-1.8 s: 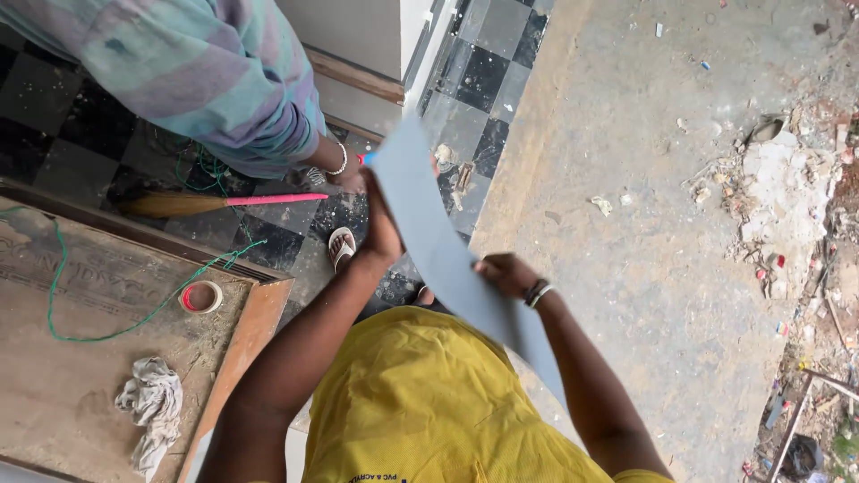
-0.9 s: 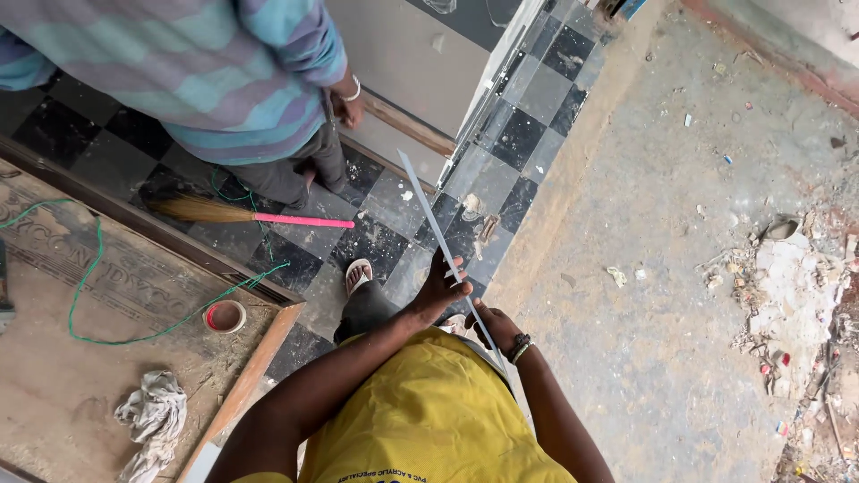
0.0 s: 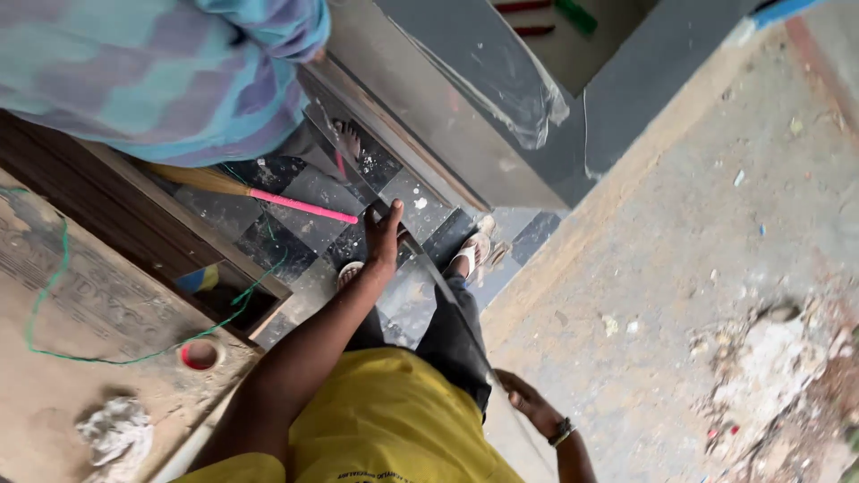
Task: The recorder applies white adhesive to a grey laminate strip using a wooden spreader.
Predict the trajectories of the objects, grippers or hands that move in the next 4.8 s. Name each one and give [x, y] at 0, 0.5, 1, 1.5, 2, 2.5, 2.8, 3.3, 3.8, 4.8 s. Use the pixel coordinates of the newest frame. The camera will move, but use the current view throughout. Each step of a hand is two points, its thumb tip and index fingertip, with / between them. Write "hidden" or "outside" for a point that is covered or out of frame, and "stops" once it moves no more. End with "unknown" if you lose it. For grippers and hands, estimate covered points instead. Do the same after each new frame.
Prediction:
grey laminate strip: [420, 255] [412, 155] [411, 147] [395, 179] [366, 168] [393, 143] [395, 138] [396, 129] stops
left hand: [398, 203]/[377, 203] [347, 100]/[343, 108] [357, 89]/[353, 80] [363, 136]/[353, 122] [302, 102]/[301, 94] [326, 71]/[319, 72] [329, 65]/[321, 64] [331, 59]/[321, 63] [332, 57]/[320, 58] [312, 41]/[316, 39]
right hand: [514, 390]/[499, 366] [547, 269]/[528, 263] unknown

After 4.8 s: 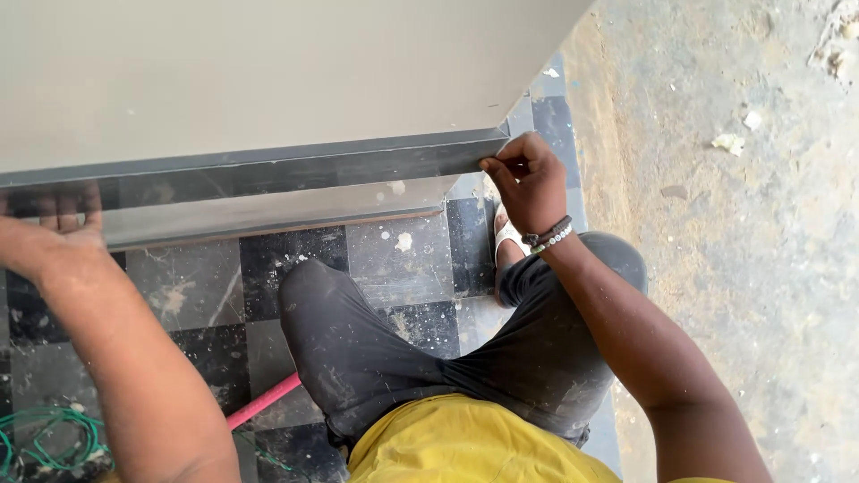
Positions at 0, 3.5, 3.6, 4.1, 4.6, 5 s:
grey laminate strip: [228, 178] [220, 177] [215, 174] [206, 177] [192, 177] [168, 179]
left hand: outside/[3, 192] outside outside outside outside outside
right hand: [486, 161]/[504, 163] [481, 148]/[494, 147] [483, 147]/[492, 144] [491, 145]/[502, 135] [489, 153]/[497, 147] [486, 143]/[496, 130]

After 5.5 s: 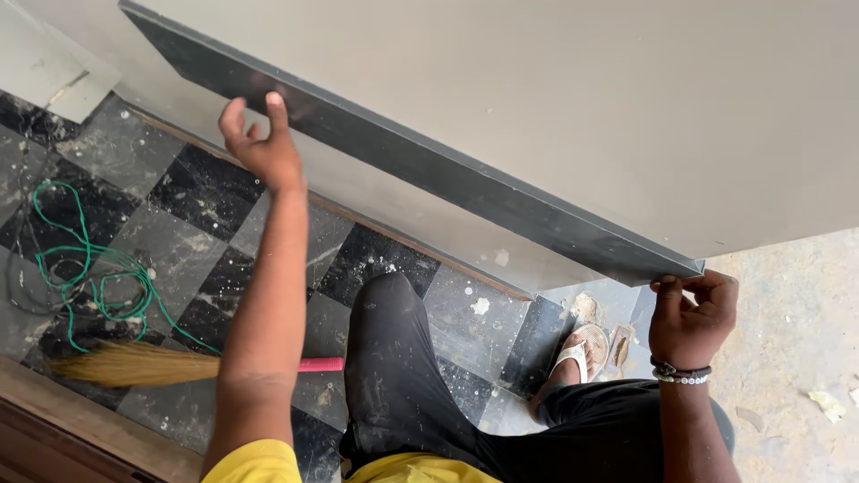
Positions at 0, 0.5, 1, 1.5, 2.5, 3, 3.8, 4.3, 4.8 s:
grey laminate strip: [403, 161] [407, 160] [466, 185] [476, 197] [419, 166] [449, 172] outside hidden hidden
left hand: [279, 97]/[241, 100] [371, 140]/[273, 99] [368, 143]/[327, 126] [341, 142]/[337, 129] [332, 100]/[301, 125] [338, 98]/[308, 128] [300, 222]/[246, 219] unknown
right hand: [674, 272]/[689, 275] [670, 272]/[684, 280] [666, 280]/[678, 280] [673, 283]/[683, 286] [669, 279]/[684, 284] [680, 275]/[691, 280] [833, 448]/[821, 441] outside unknown

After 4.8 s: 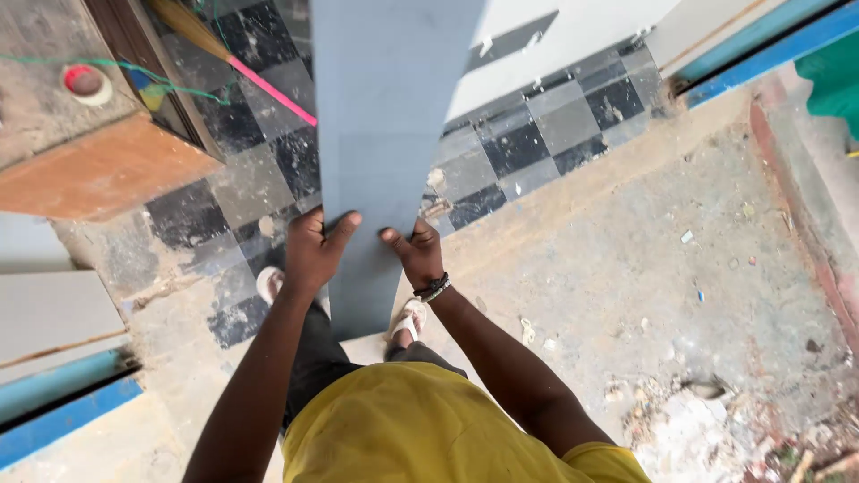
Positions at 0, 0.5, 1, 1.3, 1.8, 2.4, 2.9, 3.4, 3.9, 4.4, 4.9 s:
grey laminate strip: [376, 174] [431, 298] outside outside outside outside outside outside outside outside outside
left hand: [356, 220]/[352, 220] [297, 468]/[302, 461] outside outside outside outside outside outside outside outside outside
right hand: [380, 237]/[382, 223] [466, 278]/[466, 276] outside outside outside outside outside outside outside outside outside

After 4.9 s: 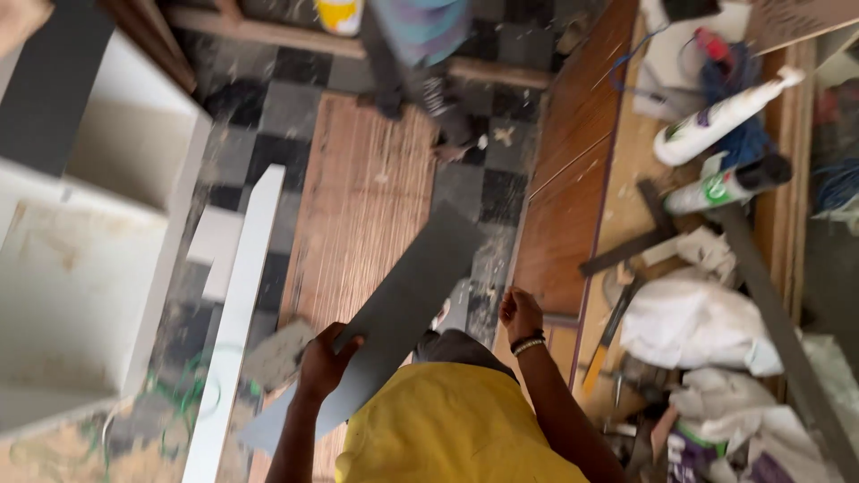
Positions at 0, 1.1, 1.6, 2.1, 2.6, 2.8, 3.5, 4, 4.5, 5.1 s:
grey laminate strip: [373, 335] outside outside outside outside outside outside outside outside outside
left hand: [362, 335]/[351, 330] outside outside outside outside outside outside outside outside outside
right hand: [516, 285]/[512, 291] outside outside outside outside outside outside outside outside outside

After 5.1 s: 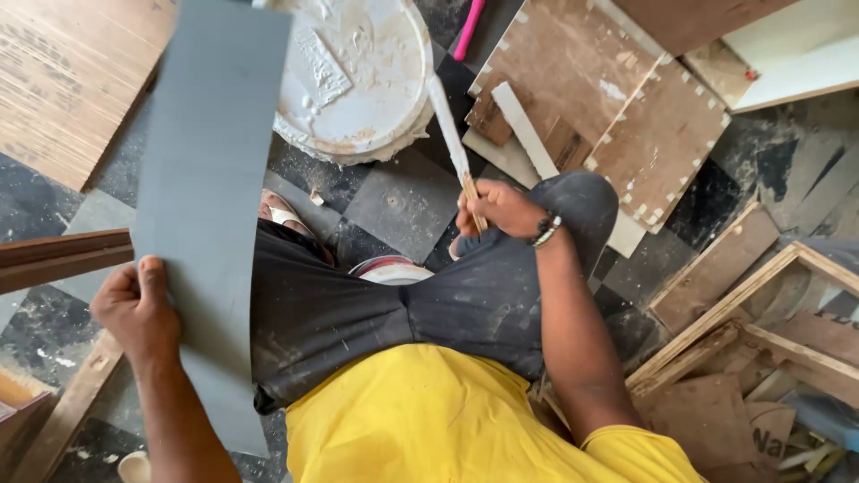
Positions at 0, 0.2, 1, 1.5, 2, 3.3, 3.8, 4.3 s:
grey laminate strip: [201, 215] [198, 227] [208, 234] [212, 220] [169, 256] hidden hidden [180, 230]
wooden spreader stick: [456, 154] [467, 98] outside [572, 71] [691, 127] [516, 135] [498, 119] [531, 45]
white bucket lid: [346, 64] [346, 64] [334, 29] outside [633, 92] [612, 115] stops
left hand: [150, 257]/[163, 274] [146, 259]/[162, 272] [161, 276]/[180, 289] [161, 272]/[179, 295] [148, 293]/[148, 292] unknown
right hand: [470, 199]/[464, 204] [464, 142]/[467, 154] [409, 38]/[436, 31] outside [668, 149]/[676, 165] [507, 159]/[502, 163] [498, 141]/[490, 147] [541, 94]/[532, 101]

